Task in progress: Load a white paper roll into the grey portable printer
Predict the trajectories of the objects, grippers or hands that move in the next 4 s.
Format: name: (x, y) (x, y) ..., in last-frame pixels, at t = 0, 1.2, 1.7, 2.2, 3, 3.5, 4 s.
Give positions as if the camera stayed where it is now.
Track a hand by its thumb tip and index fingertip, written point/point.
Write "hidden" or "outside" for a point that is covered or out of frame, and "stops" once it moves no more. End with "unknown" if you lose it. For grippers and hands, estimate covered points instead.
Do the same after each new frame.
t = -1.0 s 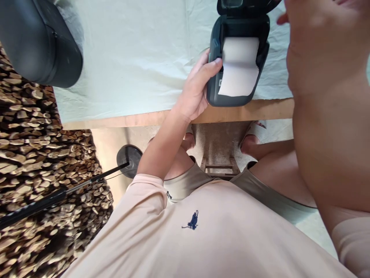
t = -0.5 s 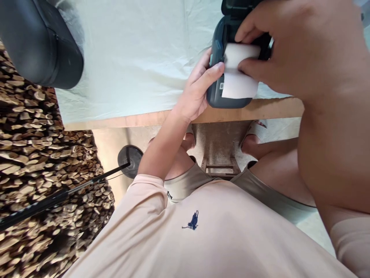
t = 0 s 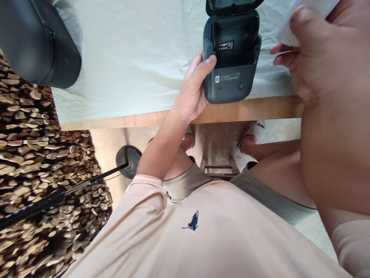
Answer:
white paper roll with narrow core: (301, 17) (269, 49) stops
white paper roll with wide black core: hidden hidden (251, 32) (247, 42) (236, 59) (228, 77) (223, 93)
left hand: (214, 57)/(228, 39) (217, 57)/(228, 47) (218, 60)/(230, 42) (221, 60)/(229, 47) (228, 77)/(231, 53) (224, 75)/(224, 48) (217, 60)/(225, 24)

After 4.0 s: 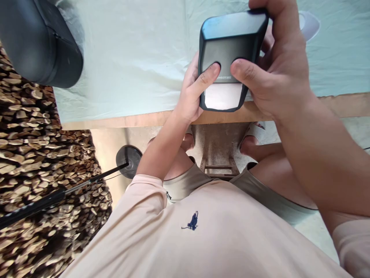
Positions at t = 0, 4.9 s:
white paper roll with narrow core: (303, 25) (255, 32)
left hand: (218, 62)/(226, 27) (216, 57)/(228, 53)
right hand: (243, 67)/(253, 4) (263, 36)/outside

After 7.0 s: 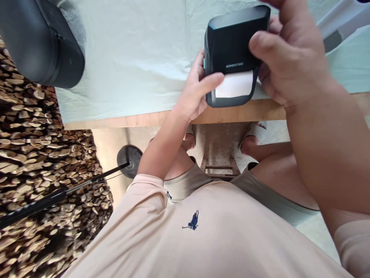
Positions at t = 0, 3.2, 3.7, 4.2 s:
white paper roll with narrow core: (234, 83) (286, 52) stops
white paper roll with wide black core: (345, 20) (345, 20) (324, 17) (300, 14)
left hand: (225, 72)/(224, 31) (216, 55)/(234, 41) (216, 55)/(234, 39) (217, 57)/(231, 42)
right hand: (259, 45)/outside (289, 67)/(305, 16) unknown

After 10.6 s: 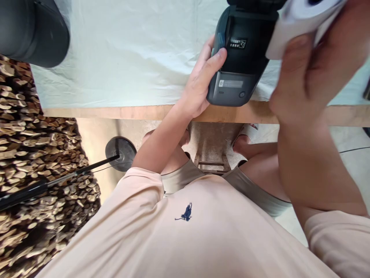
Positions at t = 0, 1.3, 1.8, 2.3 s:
white paper roll with narrow core: hidden (243, 59) (236, 82) (231, 86)
left hand: (223, 50)/(242, 31) (233, 74)/(233, 21) (223, 62)/(227, 19) (225, 53)/(249, 50)

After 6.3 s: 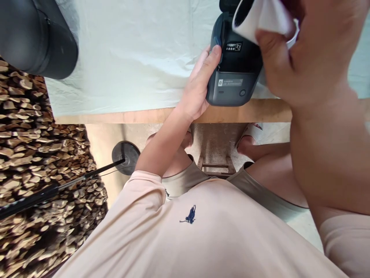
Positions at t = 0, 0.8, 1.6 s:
left hand: (218, 51)/(237, 36) (218, 50)/(239, 47) unknown

